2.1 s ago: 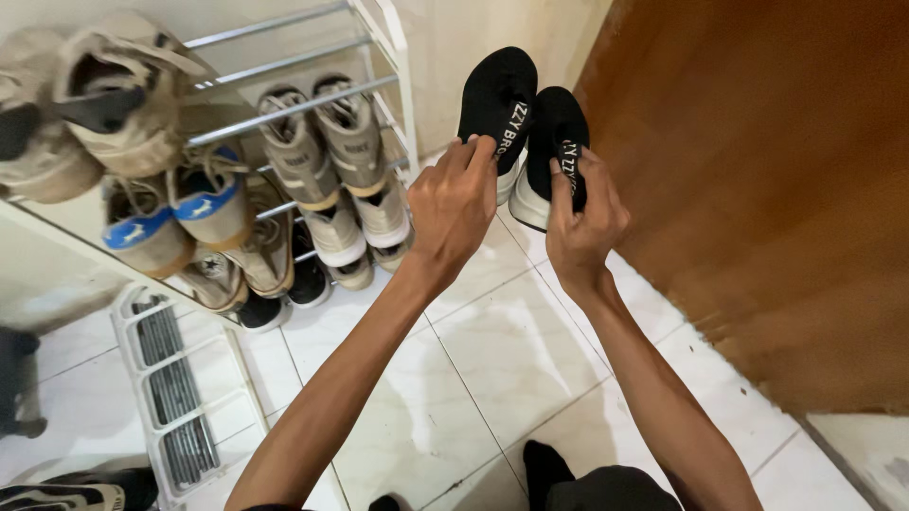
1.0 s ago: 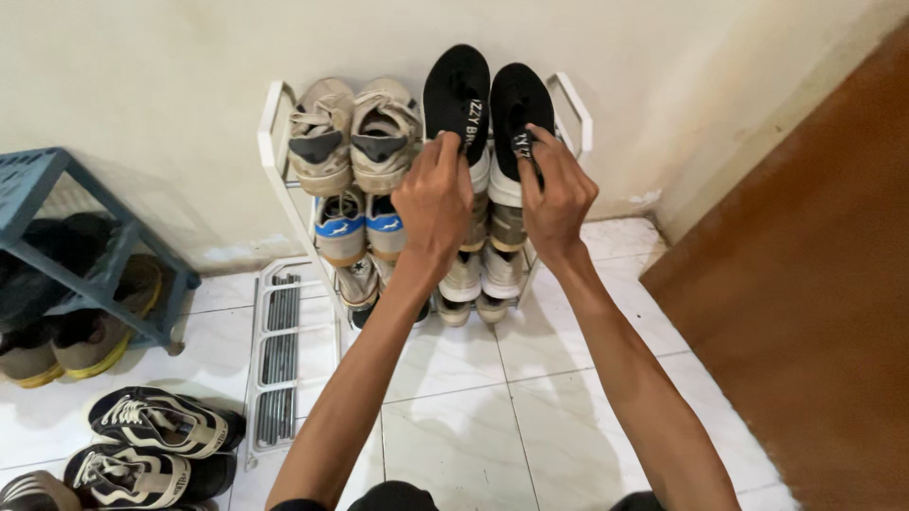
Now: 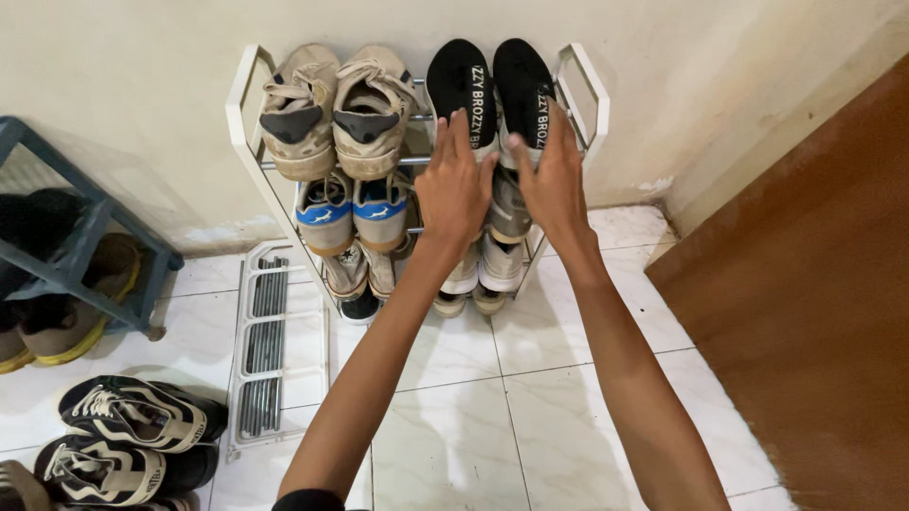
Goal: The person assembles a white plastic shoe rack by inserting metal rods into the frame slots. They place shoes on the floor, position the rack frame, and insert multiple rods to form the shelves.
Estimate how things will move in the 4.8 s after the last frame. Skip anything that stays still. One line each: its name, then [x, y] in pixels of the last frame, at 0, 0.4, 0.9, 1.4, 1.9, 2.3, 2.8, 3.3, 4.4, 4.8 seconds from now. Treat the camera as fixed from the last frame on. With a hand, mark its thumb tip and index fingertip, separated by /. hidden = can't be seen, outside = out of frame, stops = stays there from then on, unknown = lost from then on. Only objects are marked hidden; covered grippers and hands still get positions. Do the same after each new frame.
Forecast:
white shoe rack filled with shoes: [418, 182] [418, 182] [418, 182] [416, 175] [424, 169] [434, 172] [435, 175] [436, 177] [447, 179] [454, 178]
left hand: [492, 154]/[458, 112] [485, 158]/[450, 114] [300, 177]/[291, 168] [274, 212]/[270, 208] [286, 213]/[275, 199] [295, 220]/[287, 208] [295, 216]/[287, 207] [298, 221]/[296, 212] [311, 221]/[309, 207] [317, 217]/[315, 210]
right hand: [513, 135]/[550, 94] [521, 150]/[561, 111] [576, 193]/[584, 187] [574, 191]/[571, 189] [570, 180]/[574, 185] [574, 179]/[580, 184] [574, 179]/[579, 181] [580, 179]/[586, 181] [591, 186]/[595, 186] [597, 192]/[599, 175]

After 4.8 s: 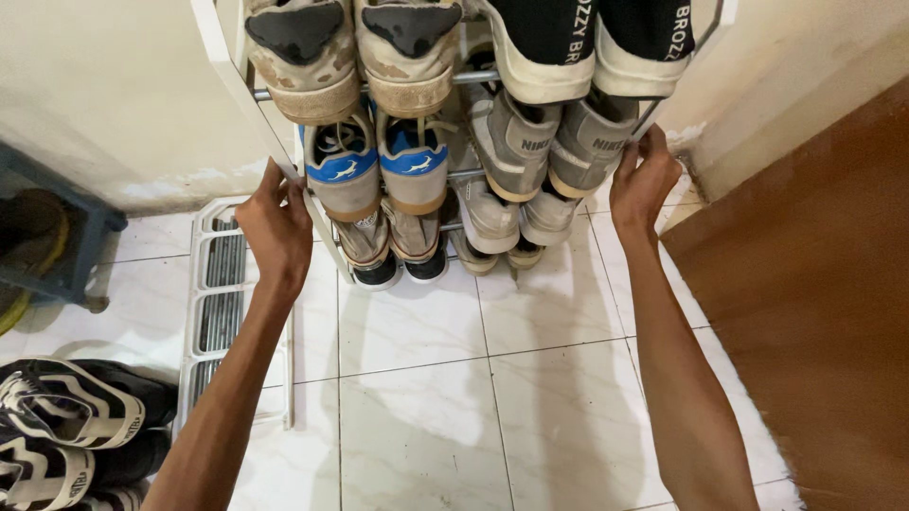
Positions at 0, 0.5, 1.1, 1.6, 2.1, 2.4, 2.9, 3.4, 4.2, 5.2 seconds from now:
white shoe rack filled with shoes: [462, 131] [466, 132] [461, 155] [448, 202] [448, 202] [448, 202] [410, 180] [420, 159] [402, 142] [290, 248]
left hand: [292, 181]/[289, 171] [299, 180]/[299, 164] [304, 200]/[287, 172] [272, 276]/[245, 240] [219, 355]/[192, 325] [201, 362]/[174, 331] [283, 252]/[267, 225] [318, 221]/[313, 203] [309, 210]/[307, 200] [244, 355]/[240, 342]
right hand: [637, 144]/[640, 123] [638, 149]/[643, 136] [638, 139]/[640, 136] [371, 271]/[382, 270] [252, 318]/[257, 306] [289, 272]/[306, 260] [299, 239]/[310, 242] [321, 224]/[324, 229] [329, 217]/[333, 221] [287, 368]/[304, 366]

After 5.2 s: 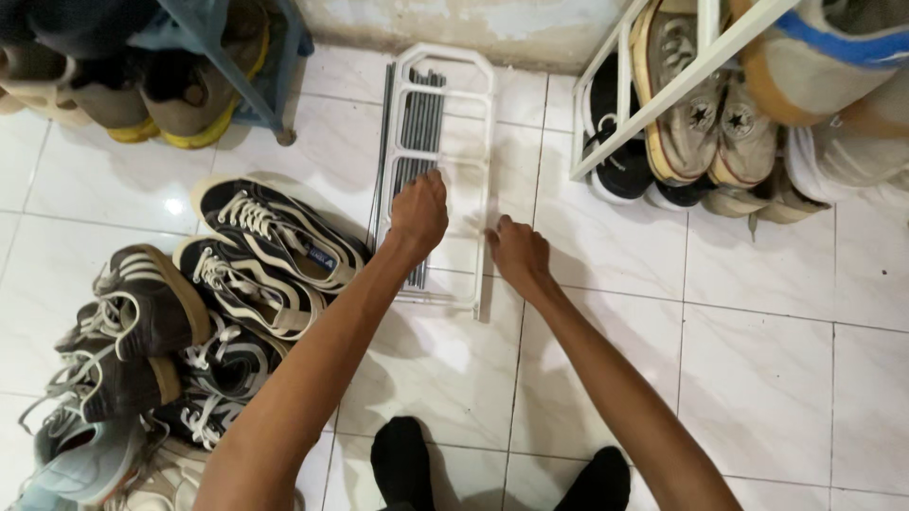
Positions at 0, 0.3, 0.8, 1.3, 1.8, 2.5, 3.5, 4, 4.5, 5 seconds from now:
white plastic rack side frame: [440, 177] [440, 177] [449, 157] [488, 161] [551, 200] [638, 287] [681, 315] [688, 305] [703, 314] [703, 314]
left hand: [435, 200]/[432, 184] [426, 239]/[427, 210] [423, 238]/[426, 216] [448, 238]/[449, 237] [540, 288]/[533, 280] [644, 351]/[643, 340] [607, 335]/[614, 331] [607, 336]/[619, 334] [597, 331]/[614, 325] [525, 273]/[534, 261]
right hand: [487, 231]/[500, 233] [473, 234]/[496, 220] [490, 236]/[499, 222] [542, 230]/[551, 208] [623, 265]/[629, 242] [666, 317]/[687, 294] [655, 347]/[663, 333] [646, 355]/[644, 344] [671, 356]/[669, 349] [587, 306]/[590, 302]

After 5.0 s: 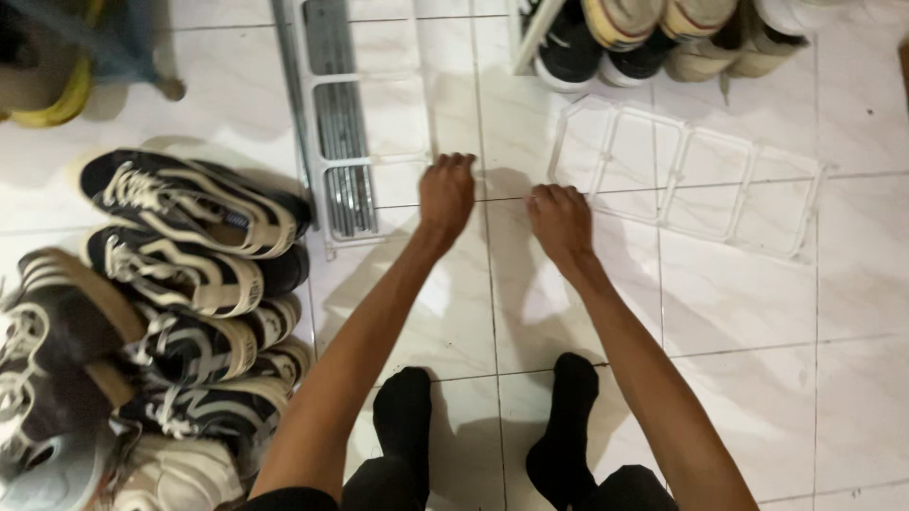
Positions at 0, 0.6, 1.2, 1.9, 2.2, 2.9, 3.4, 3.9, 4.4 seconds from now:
white plastic rack side frame: [366, 99] [366, 99] [354, 113] [408, 110] [404, 113] [382, 127] [382, 127] [382, 127] [403, 125]
gray metal rod: hidden hidden hidden hidden hidden [356, 122] [346, 120] [430, 116] [534, 138]
left hand: [463, 176]/[471, 159] [339, 206]/[320, 179] [333, 214]/[322, 181] [376, 209]/[376, 176] [360, 206]/[362, 183] [360, 215]/[361, 206] [360, 205]/[355, 203] [397, 212]/[392, 202] [463, 236]/[463, 218]
right hand: [535, 200]/[538, 194] [474, 195]/[471, 175] [429, 199]/[442, 188] [484, 194]/[495, 183] [483, 193]/[489, 176] [454, 192]/[458, 177] [408, 178]/[415, 171] [403, 183]/[411, 183] [479, 197]/[485, 196]

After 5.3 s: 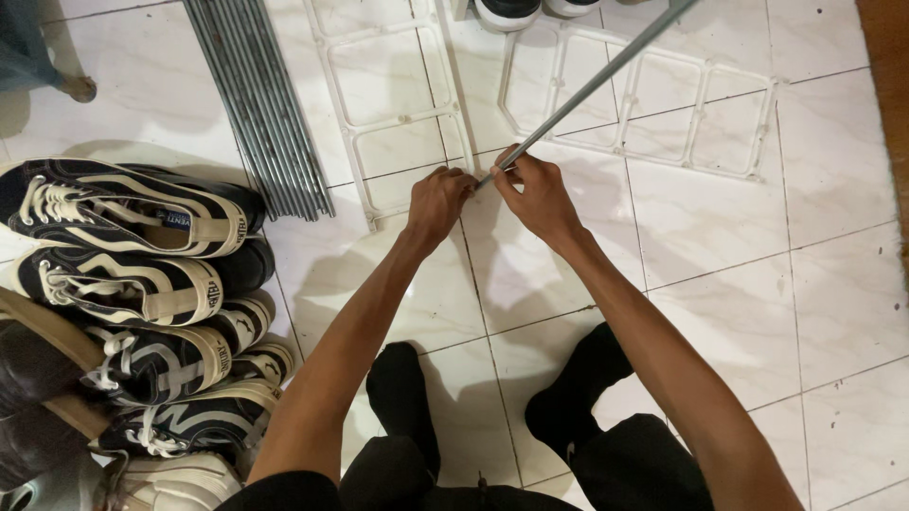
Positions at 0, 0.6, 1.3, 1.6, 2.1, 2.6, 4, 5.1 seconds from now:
white plastic rack side frame: [391, 85] [390, 80] [394, 76] [392, 69] [422, 73] [450, 55] [400, 67] [419, 57]
gray metal rod: [585, 89] [578, 132] [534, 189] [521, 174] [523, 168] [512, 169] [572, 155] [541, 146]
right hand: [495, 172]/[500, 169] [491, 183]/[490, 178] [482, 199]/[486, 190] [488, 205]/[484, 189] [509, 212]/[500, 205] [522, 217]/[509, 207] [501, 196]/[494, 188] [498, 187]/[499, 177]

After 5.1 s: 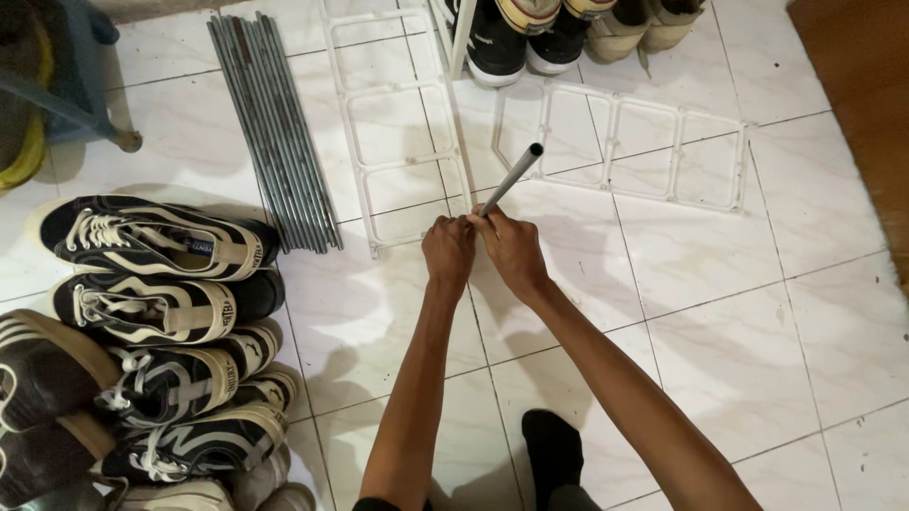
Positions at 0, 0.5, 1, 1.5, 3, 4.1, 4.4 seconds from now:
white plastic rack side frame: [399, 116] [391, 114] [398, 113] [400, 106] [431, 132] stops
gray metal rod: [508, 182] [506, 176] [512, 168] [519, 165] [544, 157] [523, 151] [551, 149]
left hand: [469, 225]/[467, 228] [468, 221]/[463, 226] [472, 234]/[466, 219] [474, 231]/[466, 220] [546, 176]/[534, 165] [535, 163]/[522, 146] [540, 159]/[543, 132]
right hand: [474, 219]/[475, 211] [475, 224]/[471, 190] [482, 210]/[482, 201] [472, 202]/[478, 181] [588, 90]/[557, 160] [522, 139]/[515, 153] [562, 127]/[550, 140]

